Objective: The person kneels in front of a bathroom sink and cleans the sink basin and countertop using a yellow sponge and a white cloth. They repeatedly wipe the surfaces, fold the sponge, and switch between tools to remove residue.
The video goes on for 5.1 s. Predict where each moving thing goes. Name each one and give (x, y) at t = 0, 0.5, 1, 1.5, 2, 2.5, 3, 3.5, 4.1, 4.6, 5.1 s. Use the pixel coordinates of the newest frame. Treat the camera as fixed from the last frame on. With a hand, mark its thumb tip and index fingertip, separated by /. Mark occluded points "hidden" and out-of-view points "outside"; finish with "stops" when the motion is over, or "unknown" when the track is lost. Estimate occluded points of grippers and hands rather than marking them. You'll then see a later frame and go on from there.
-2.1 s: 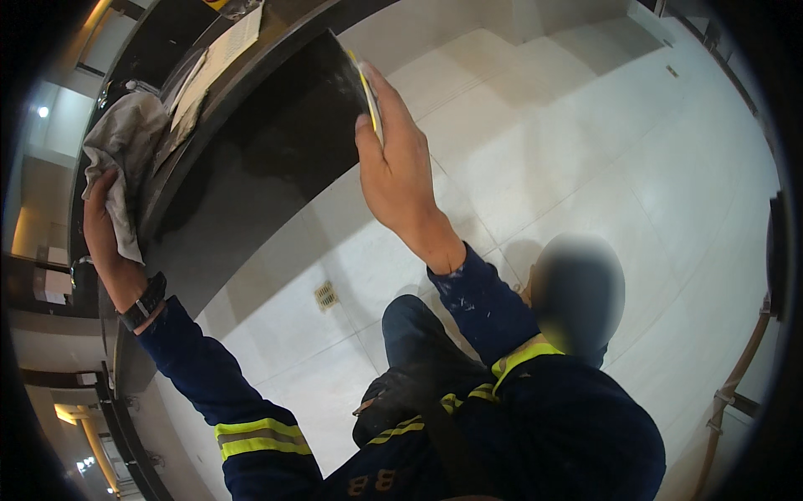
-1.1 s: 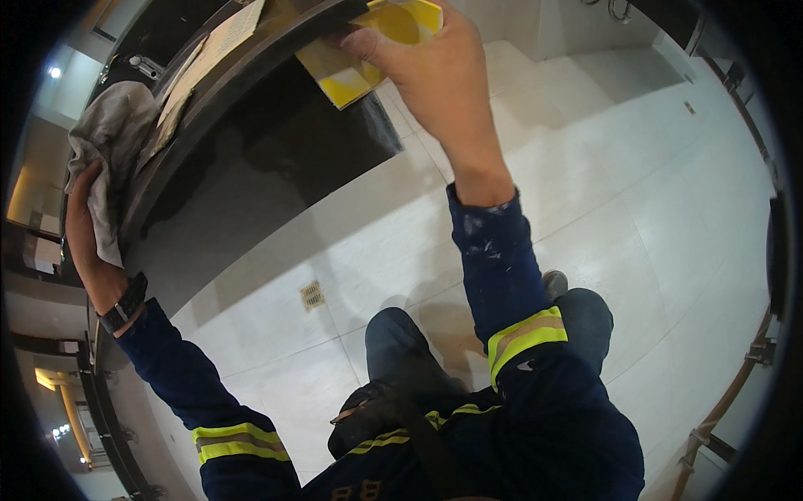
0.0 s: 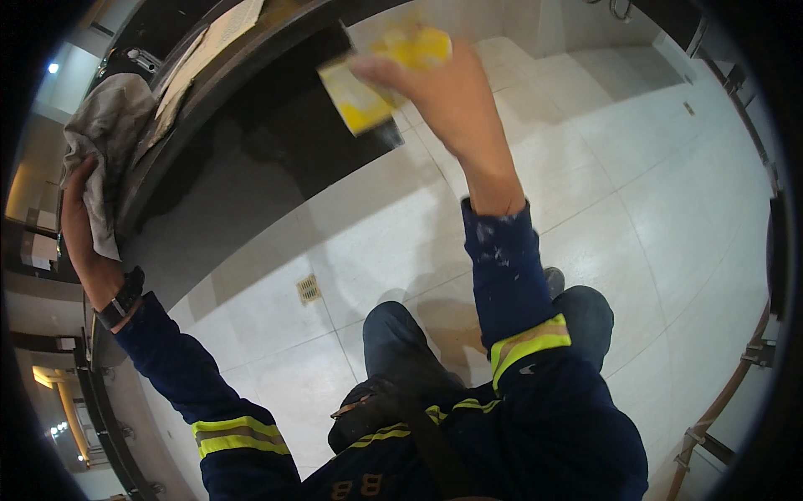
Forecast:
yellow sanding sheet: (379, 78) (395, 116) (388, 112) (382, 114) (434, 190) (368, 100) (341, 75) hidden hidden (194, 52) (194, 52)
grey-white wiping cloth: (109, 135) (110, 136) (107, 137) (105, 137) (101, 144) (105, 139) (109, 139) (97, 138) (198, 161) (303, 112) (316, 108)
left hand: (88, 158)/(101, 146) (90, 157)/(105, 144) (87, 163)/(101, 151) (84, 162)/(96, 149) (86, 162)/(98, 149) (85, 165)/(96, 152) (88, 158)/(101, 144) (77, 165)/(85, 151) (101, 149)/(107, 76) (58, 229)/(51, 217) (73, 232)/(68, 221)
right hand: (358, 69)/(390, 55) (377, 114)/(400, 92) (366, 103)/(387, 76) (369, 120)/(392, 91) (436, 183)/(442, 174) (356, 127)/(386, 74) (343, 98)/(370, 43) outside (199, 52)/outside (333, 98)/(350, 57) (355, 78)/(350, 57)

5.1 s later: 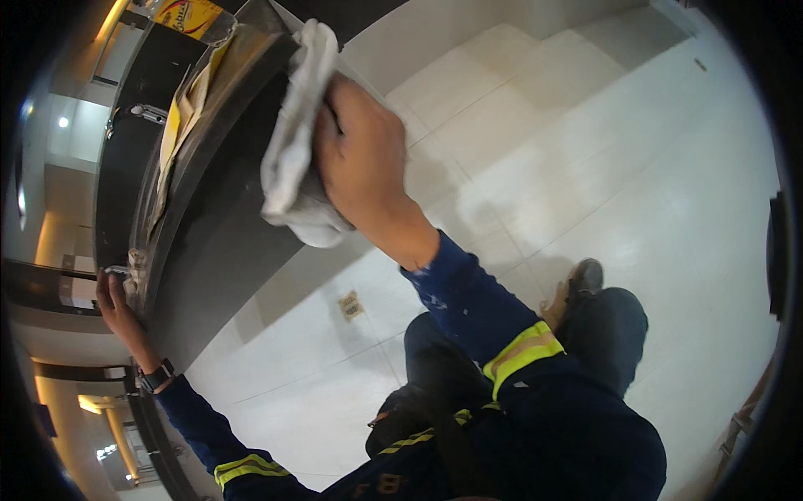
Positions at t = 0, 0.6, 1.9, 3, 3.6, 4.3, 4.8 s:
grey-white wiping cloth: (299, 144) (305, 149) (375, 122) (260, 241) (347, 171) (377, 145) (441, 81)
left hand: (109, 278)/(103, 268) (115, 276)/(108, 265) (105, 279)/(103, 271) (114, 274)/(103, 264) (116, 271)/(106, 261) (98, 291)/(85, 284) unknown
right hand: (330, 107)/(320, 87) (322, 97)/(319, 81) (394, 87)/(383, 70) (244, 286)/(208, 279) (332, 178)/(326, 136) (342, 101)/(334, 100) (467, 47)/(445, 43)

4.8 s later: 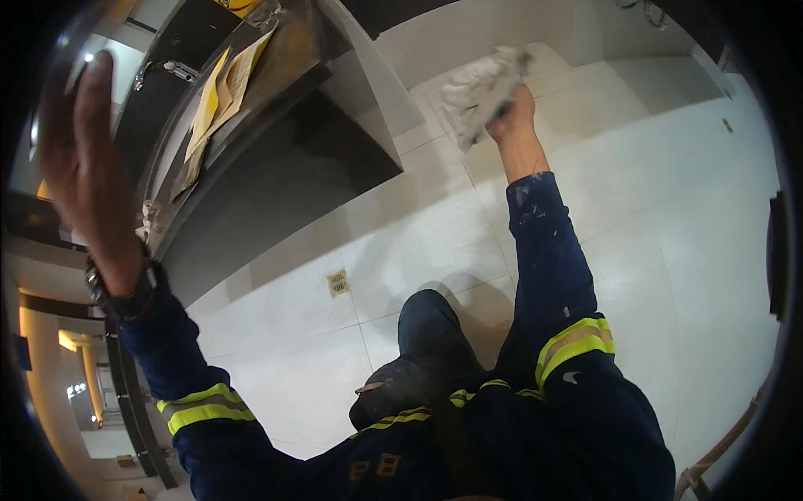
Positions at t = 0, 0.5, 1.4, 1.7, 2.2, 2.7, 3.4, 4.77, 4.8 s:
grey-white wiping cloth: (481, 94) (289, 129) (315, 28) (321, 56) (310, 216) outside (129, 186) (146, 187) (138, 182)
small off-white pad: hidden hidden hidden hidden hidden hidden hidden (142, 88) (159, 74)
left hand: (119, 76)/(105, 39) (182, 89)/(177, 42) (153, 149)/(122, 105) (155, 170)/(111, 124) (185, 123)/(161, 64) (180, 145)/(146, 69) (122, 223)/(105, 204) (133, 218)/(120, 202) (134, 213)/(122, 200)
right hand: (512, 68)/(492, 60) (264, 127)/(278, 88) (280, 6)/outside (291, 9)/(288, 3) (323, 252)/(296, 188) outside (206, 86)/(218, 70) (101, 48)/(113, 37) (110, 42)/(123, 34)

